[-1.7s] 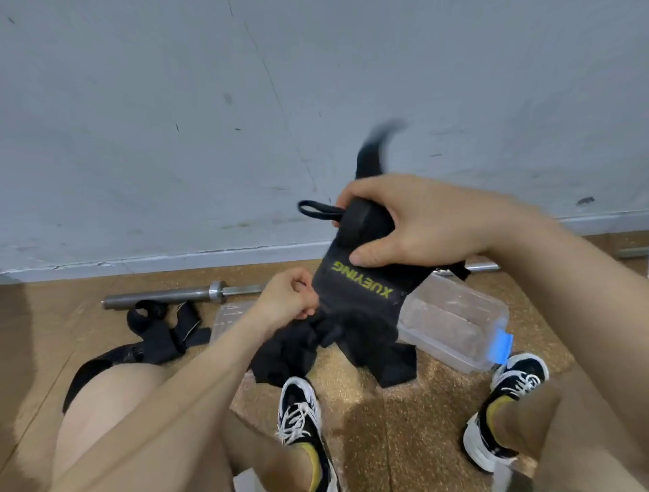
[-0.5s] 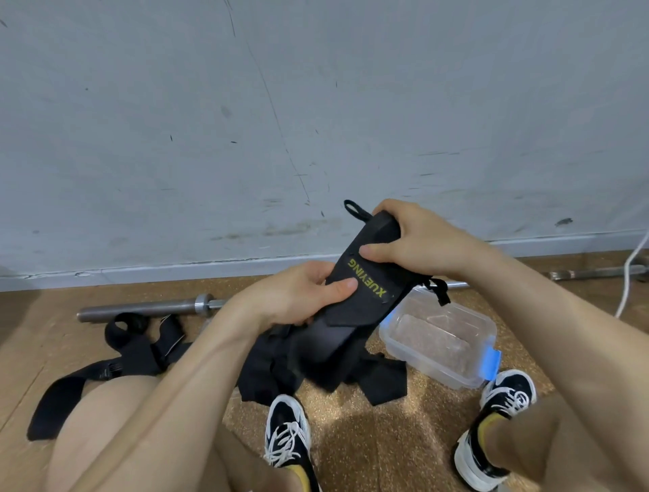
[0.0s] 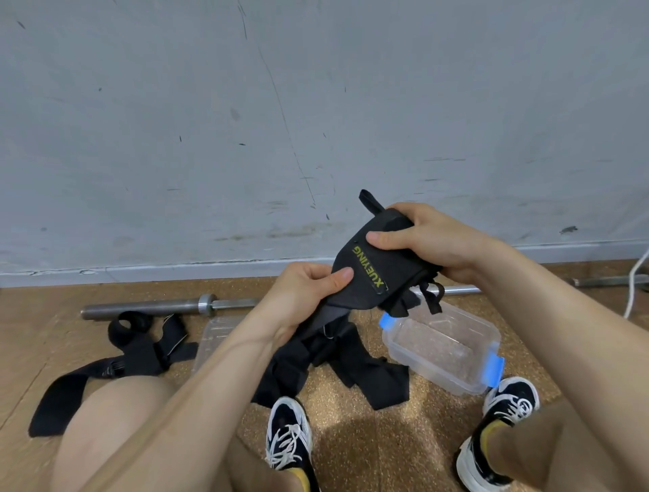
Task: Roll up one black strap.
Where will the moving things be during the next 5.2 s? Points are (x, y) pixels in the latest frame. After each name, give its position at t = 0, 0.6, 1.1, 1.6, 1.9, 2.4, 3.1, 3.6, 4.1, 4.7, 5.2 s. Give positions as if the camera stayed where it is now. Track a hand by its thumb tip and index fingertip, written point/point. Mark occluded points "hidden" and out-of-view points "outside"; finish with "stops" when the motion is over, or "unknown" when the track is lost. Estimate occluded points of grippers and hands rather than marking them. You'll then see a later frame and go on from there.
black strap with yellow XUEYING lettering: (377, 266) (379, 260) (377, 254) (369, 268) (345, 256) (351, 245) (349, 237) (342, 255) (347, 242) (348, 241) (347, 262)
left hand: (350, 272)/(354, 285) (353, 276)/(355, 277) (352, 256)/(367, 246) (368, 244)/(372, 249) (345, 228)/(357, 236) (353, 248)/(354, 224) (336, 211)/(340, 216) (344, 219)/(337, 218) (341, 243)/(340, 237) (345, 226)/(351, 235) (346, 222)/(360, 247)
right hand: (365, 238)/(367, 233) (360, 222)/(352, 229) (368, 206)/(354, 232) (349, 212)/(341, 252) (340, 233)/(345, 213) (365, 229)/(361, 228) (369, 211)/(366, 238) (343, 216)/(340, 242) (367, 194)/(370, 221) (357, 206)/(341, 243) (339, 242)/(347, 221)

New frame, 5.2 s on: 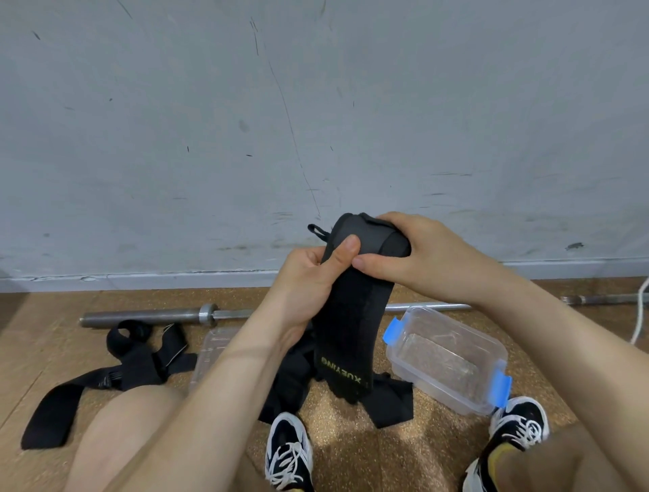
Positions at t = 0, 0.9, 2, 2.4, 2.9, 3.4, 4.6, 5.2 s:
black strap with yellow XUEYING lettering: (357, 279) (361, 251) (354, 249) (342, 266) (333, 270) (363, 219) (371, 239) (382, 236)
left hand: (358, 238)/(371, 264) (359, 250)/(340, 240) (370, 262)/(360, 252) (355, 245)/(349, 250) (350, 230)/(357, 259) (308, 235)/(313, 259) (333, 288)/(335, 282) (345, 355)/(363, 339)
right hand: (350, 259)/(357, 237) (376, 207)/(380, 263) (366, 220)/(388, 260) (364, 210)/(357, 214) (353, 284)/(346, 211) (387, 238)/(393, 197) (345, 232)/(336, 250) (395, 210)/(398, 216)

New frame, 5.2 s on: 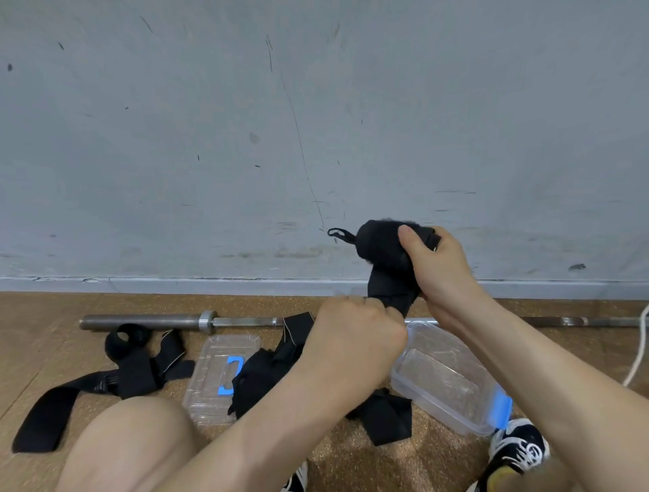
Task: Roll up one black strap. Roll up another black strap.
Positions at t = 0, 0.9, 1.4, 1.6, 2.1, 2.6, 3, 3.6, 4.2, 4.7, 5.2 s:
black strap with yellow XUEYING lettering: (387, 252) (363, 284) (371, 287) (369, 286) (369, 303) (358, 317) (367, 354) (393, 406) (433, 346) stops
clear plastic box with blue latches: (448, 380) (448, 380) (448, 380) (448, 380) (448, 380) (448, 380) (448, 380) (454, 352) (519, 353) (530, 384) (530, 384)
left hand: (347, 369)/(366, 354) (351, 273)/(346, 264) (359, 267)/(365, 265) (358, 254)/(366, 268) (346, 253)/(370, 276) (348, 260)/(364, 287) (347, 322)/(376, 343) (391, 375)/(387, 387) (411, 359)/(414, 351) (351, 380)/(368, 380) (148, 362)/(168, 357)
right hand: (401, 226)/(403, 232) (364, 280)/(353, 253) (365, 262)/(354, 259) (357, 259)/(359, 255) (346, 289)/(368, 252) (337, 295)/(351, 272) (406, 354)/(400, 337) (453, 405)/(442, 395) (477, 381)/(471, 362) (392, 378)/(377, 367) (232, 381)/(212, 392)

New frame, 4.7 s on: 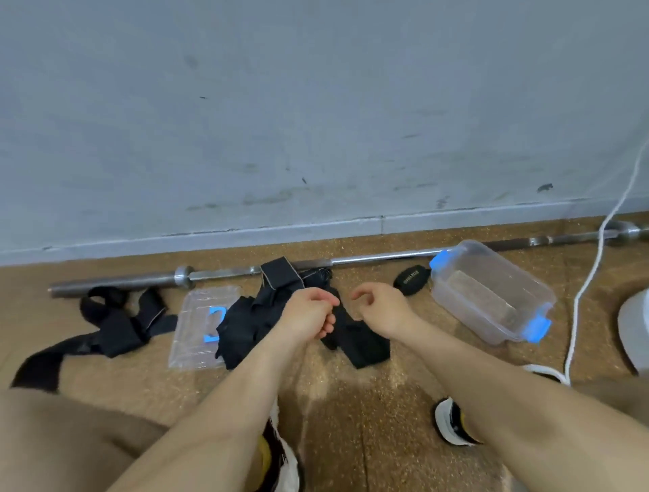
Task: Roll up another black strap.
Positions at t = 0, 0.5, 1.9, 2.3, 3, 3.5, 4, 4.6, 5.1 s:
plain black wrist strap: (112, 323) (112, 323) (108, 344) (116, 375) (118, 385) (123, 341) (130, 327) (219, 217) (235, 177)
black strap with gray edging and striped end: (151, 309) hidden (147, 310) (153, 318) (128, 339) (101, 297) (72, 214) (209, 374) (264, 312)
left hand: (322, 308)/(338, 307) (96, 307)/(117, 300) (44, 333)/(42, 320) (52, 374)/(54, 363) (98, 386)/(108, 375) outside/(51, 285) outside (124, 206)/(120, 188) (153, 150)/(147, 134)
right hand: (363, 303)/(348, 296) (197, 320)/(177, 332) (133, 339)/(127, 309) (149, 331)/(149, 325) (113, 333)/(101, 335) (90, 309)/(75, 308) (163, 250)/(145, 255) (159, 237)/(174, 208) (261, 288)/(265, 242)

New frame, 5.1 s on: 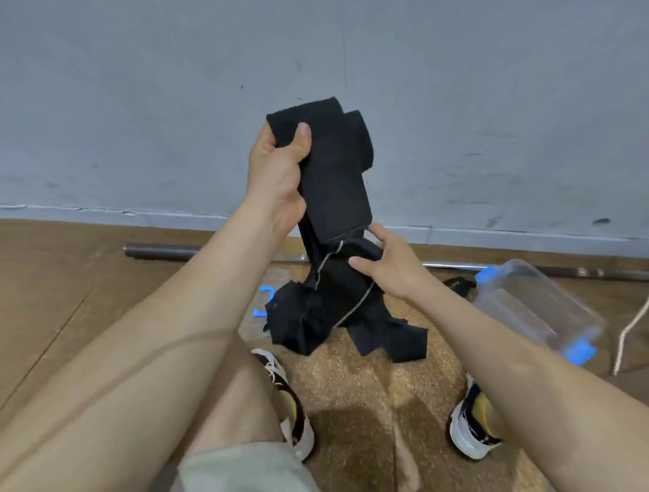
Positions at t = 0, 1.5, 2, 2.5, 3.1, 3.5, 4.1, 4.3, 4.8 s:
plain black wrist strap: (330, 167) (290, 220) stops
black strap with gray edging and striped end: (343, 284) (387, 287) (385, 258) (351, 263) (348, 223) (364, 221) (391, 217) (374, 215) (375, 158)
black strap with gray edging and striped end: hidden (352, 278) (329, 222) (285, 211) (276, 204) (296, 226) (294, 174) (295, 192) (315, 262)
left hand: (309, 132)/(309, 119) (347, 258)/(352, 257) (354, 165)/(368, 154) (282, 146)/(284, 123) (276, 139)/(271, 121) (344, 169)/(330, 166) (285, 136)/(291, 144) (282, 150)/(289, 114) (348, 166)/(351, 171)
right hand: (351, 260)/(356, 223) (402, 278)/(384, 270) (355, 222)/(371, 192) (313, 177)/(302, 165) (307, 181)/(319, 188) (326, 171)/(328, 180) (355, 191)/(348, 166) (358, 124)/(356, 143) (383, 80)/(376, 113)

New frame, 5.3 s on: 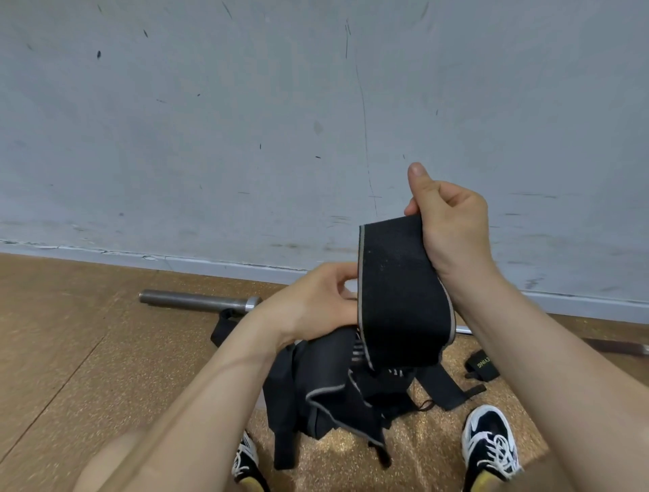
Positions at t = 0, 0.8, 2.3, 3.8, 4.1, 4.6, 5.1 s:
black strap with gray edging and striped end: (401, 294) (364, 273) (411, 305) (385, 289) (412, 284) (411, 319) (414, 291)
black strap with gray edging and striped end: (335, 380) (323, 319) (330, 324) (355, 209) (377, 271) (361, 241) (392, 251)
left hand: (380, 312)/(393, 300) (327, 244)/(352, 217) (368, 231)/(348, 263) (340, 208)/(316, 186) (364, 221)/(380, 224) (340, 231)/(305, 170) (363, 348)/(377, 343)
right hand: (415, 162)/(412, 213) (364, 221)/(353, 248) (401, 238)/(383, 253) (384, 228)/(388, 229) (410, 215)/(409, 214) (378, 269)/(392, 261) (434, 185)/(420, 181)

